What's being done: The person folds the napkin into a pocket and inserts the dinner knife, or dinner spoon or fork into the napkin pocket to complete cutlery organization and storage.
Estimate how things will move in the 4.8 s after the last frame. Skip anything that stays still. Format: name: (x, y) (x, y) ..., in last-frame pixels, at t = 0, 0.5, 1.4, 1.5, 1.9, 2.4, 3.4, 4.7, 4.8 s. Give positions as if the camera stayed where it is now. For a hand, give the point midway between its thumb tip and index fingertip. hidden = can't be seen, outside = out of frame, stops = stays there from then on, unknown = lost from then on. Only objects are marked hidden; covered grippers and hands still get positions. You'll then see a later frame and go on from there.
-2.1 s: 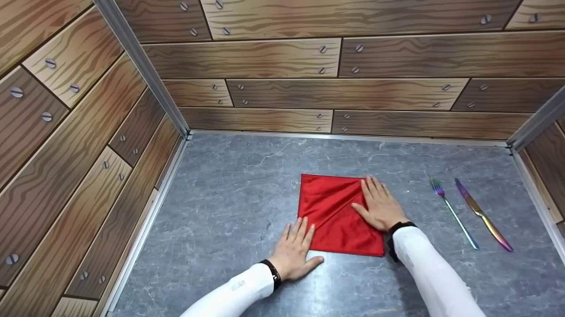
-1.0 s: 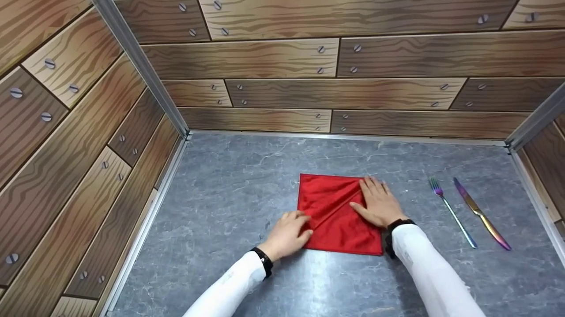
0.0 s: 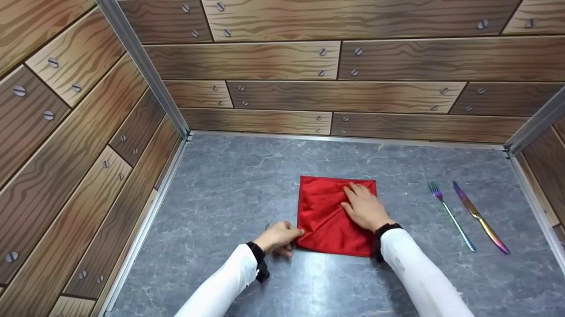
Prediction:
red cloth napkin: (338, 216) (345, 220) (354, 223) (354, 223) (355, 223) (351, 223) (314, 209) (311, 221) (315, 221)
left hand: (307, 237) (318, 243) (330, 251) (331, 251) (330, 252) (328, 255) (293, 235) (348, 261) (354, 261)
right hand: (350, 198) (350, 195) (310, 201) (310, 200) (313, 198) (318, 195) (310, 160) (357, 195) (361, 195)

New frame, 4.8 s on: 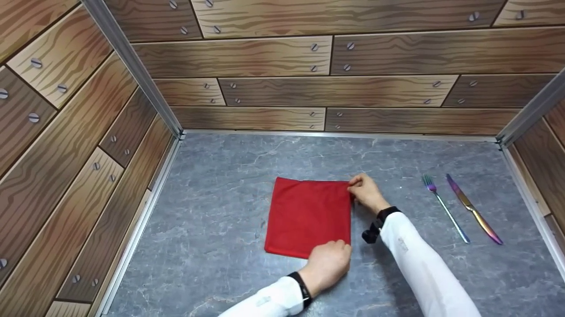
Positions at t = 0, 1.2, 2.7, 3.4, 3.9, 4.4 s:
red cloth napkin: (311, 217) (326, 221) stops
left hand: (350, 256) (332, 210) (314, 195) (313, 234) unknown
right hand: (356, 190) (359, 192) (352, 199) (350, 235) stops

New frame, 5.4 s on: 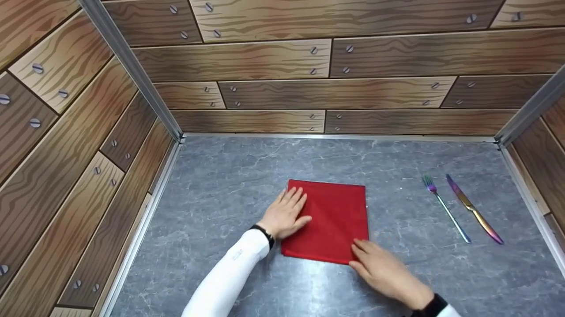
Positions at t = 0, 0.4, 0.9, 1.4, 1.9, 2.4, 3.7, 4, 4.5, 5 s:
left hand: (316, 209) (313, 202) (308, 207) (302, 223) (308, 243) (309, 255) (302, 248) (300, 247) (299, 240) (301, 229)
right hand: (357, 254) (361, 262) (369, 249) (373, 229) (369, 214) (360, 205) (354, 228) (365, 250) (366, 252) (368, 245)

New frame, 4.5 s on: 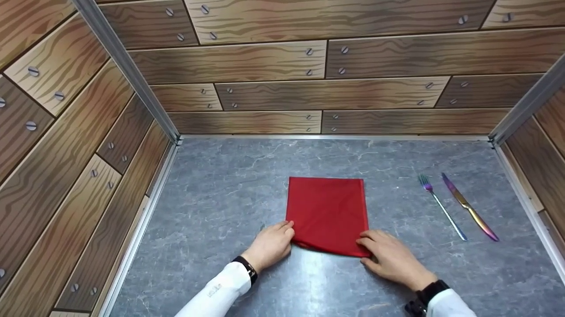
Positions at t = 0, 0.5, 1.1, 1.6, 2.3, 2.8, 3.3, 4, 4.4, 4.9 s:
red cloth napkin: (327, 215) (327, 210) (327, 215) (327, 206) (327, 202) stops
left hand: (297, 240) (299, 229) (300, 236) (299, 223) (298, 209) (298, 210) (297, 208) (298, 207) (301, 200) (319, 216)
right hand: (364, 251) (366, 244) (367, 238) (370, 230) (369, 214) stops

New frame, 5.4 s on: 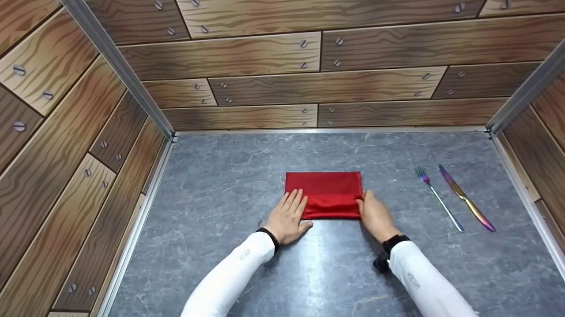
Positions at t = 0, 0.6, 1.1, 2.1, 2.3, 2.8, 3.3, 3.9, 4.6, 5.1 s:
left hand: (317, 212) (317, 211) (318, 211) (318, 211) (318, 211) (318, 213) (305, 197) (297, 190) stops
right hand: (367, 203) (364, 200) (326, 218) (348, 217) unknown

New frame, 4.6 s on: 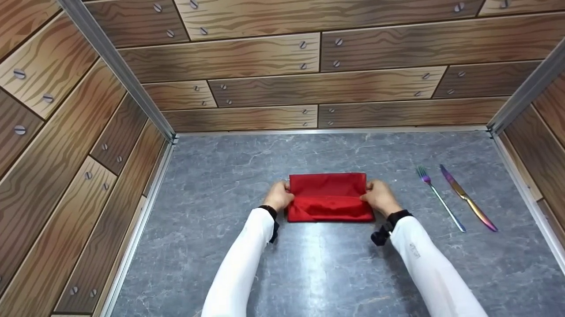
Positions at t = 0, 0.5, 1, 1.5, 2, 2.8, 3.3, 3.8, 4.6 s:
red cloth napkin: (329, 197) (329, 198) (329, 198) (330, 198) (330, 197) (332, 207) stops
left hand: (299, 199) (299, 195) (299, 198) (302, 194) (303, 194) (304, 208) (305, 216) (304, 219) (334, 223)
right hand: (369, 199) (368, 197) (369, 196) (368, 194) (368, 193) (371, 202) (372, 212) stops

